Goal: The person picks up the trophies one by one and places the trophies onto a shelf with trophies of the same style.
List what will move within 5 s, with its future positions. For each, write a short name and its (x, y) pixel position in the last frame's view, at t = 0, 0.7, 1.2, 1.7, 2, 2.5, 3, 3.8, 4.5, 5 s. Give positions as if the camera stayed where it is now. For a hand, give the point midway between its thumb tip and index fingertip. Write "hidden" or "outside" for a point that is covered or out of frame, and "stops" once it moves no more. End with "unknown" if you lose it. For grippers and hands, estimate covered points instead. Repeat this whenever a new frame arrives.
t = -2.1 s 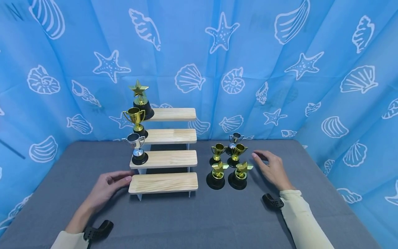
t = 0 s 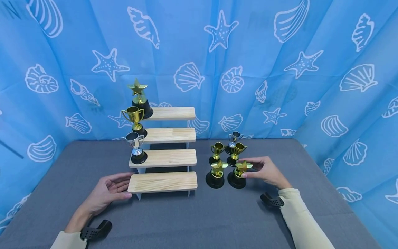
gold star trophy with black base: (239, 174) (240, 174) (240, 174) (239, 172) (239, 171) (240, 170) (245, 165) (253, 150) (240, 129) (224, 114)
right hand: (245, 168) (242, 174) (242, 175) (243, 174) (242, 172) (244, 171) (248, 167) (253, 149) (241, 128) (224, 115)

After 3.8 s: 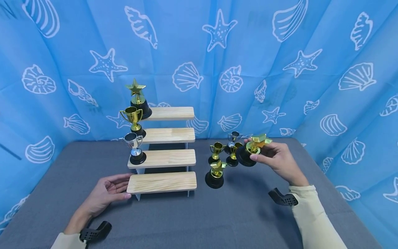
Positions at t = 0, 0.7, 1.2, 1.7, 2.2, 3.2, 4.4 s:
gold star trophy with black base: (252, 149) (239, 129) (223, 114) (207, 101) (195, 99) (182, 99) (171, 99)
right hand: (253, 148) (240, 128) (223, 114) (207, 103) (195, 99) (183, 101) (171, 101)

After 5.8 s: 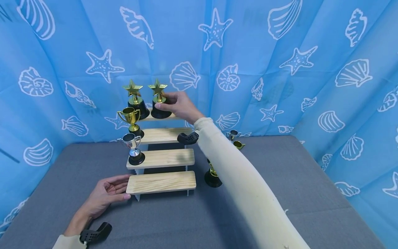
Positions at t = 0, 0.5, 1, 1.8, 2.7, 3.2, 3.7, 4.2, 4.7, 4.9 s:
right hand: (162, 100) (161, 100) (162, 99) (168, 99) (189, 108) (202, 120) (216, 133) (225, 143) (227, 152) (227, 156)

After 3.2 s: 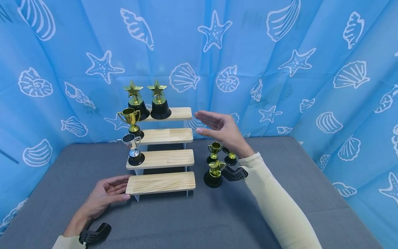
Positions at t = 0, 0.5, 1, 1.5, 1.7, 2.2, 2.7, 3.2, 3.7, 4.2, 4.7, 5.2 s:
right hand: (202, 121) (216, 134) (225, 144) (227, 153) (226, 157) (222, 163) (220, 166) (218, 171) (218, 174) stops

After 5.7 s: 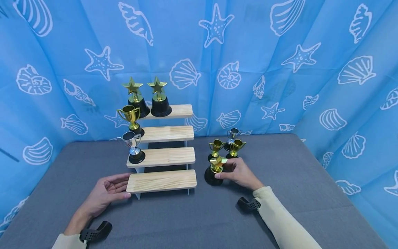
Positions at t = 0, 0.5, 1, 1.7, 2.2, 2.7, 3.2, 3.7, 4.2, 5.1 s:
gold star trophy with black base: (216, 170) (218, 165) (221, 159) (226, 154) (226, 151) (218, 139) (207, 127) (195, 117) (187, 109) (181, 106)
right hand: (219, 171) (222, 166) (223, 161) (227, 155) (226, 150) (218, 139) (207, 128) (196, 118) (187, 112) (182, 109)

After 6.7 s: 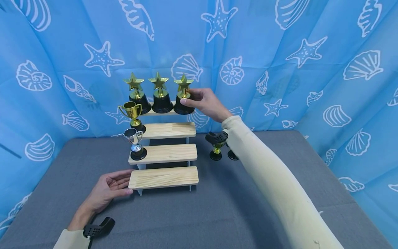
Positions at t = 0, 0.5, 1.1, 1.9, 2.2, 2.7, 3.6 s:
right hand: (185, 96) (185, 95) (185, 95) (186, 94) (186, 94) (186, 94) (197, 93)

